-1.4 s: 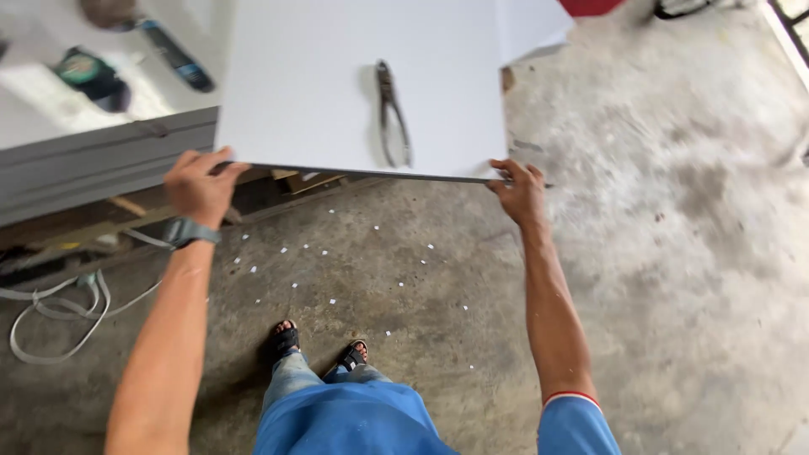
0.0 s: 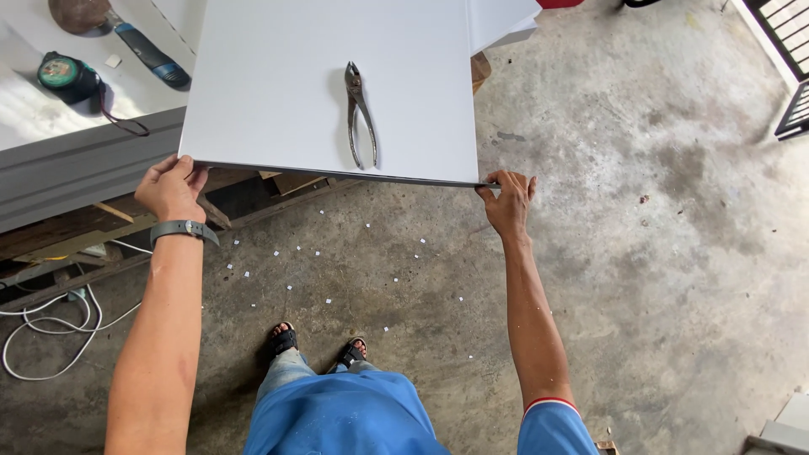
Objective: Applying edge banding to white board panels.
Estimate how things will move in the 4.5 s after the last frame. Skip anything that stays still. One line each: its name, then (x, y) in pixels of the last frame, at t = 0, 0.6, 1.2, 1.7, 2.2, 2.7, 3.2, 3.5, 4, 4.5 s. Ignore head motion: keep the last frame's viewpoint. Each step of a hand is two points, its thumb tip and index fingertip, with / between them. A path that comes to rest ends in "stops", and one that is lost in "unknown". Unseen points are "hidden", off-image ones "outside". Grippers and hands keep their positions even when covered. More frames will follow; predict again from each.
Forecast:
long thin gray edge banding strip: (354, 174) (355, 183) (330, 218) (335, 187) (343, 184) (344, 184) (344, 186) (347, 186) (341, 183) (327, 178)
left hand: (186, 157)/(181, 154) (187, 164)/(180, 165) (221, 199)/(222, 186) (213, 174)/(177, 161) (213, 173)/(172, 165) (208, 174)/(167, 171) (198, 174)/(161, 165) (198, 174)/(162, 168) (199, 170)/(168, 164) (193, 166)/(163, 159)
right hand: (478, 190)/(486, 183) (492, 207)/(496, 198) (464, 253)/(469, 245) (487, 219)/(491, 212) (488, 210)/(491, 203) (485, 200)/(489, 194) (476, 198)/(481, 189) (469, 200)/(479, 184) (390, 196)/(406, 164) (324, 187)/(364, 149)

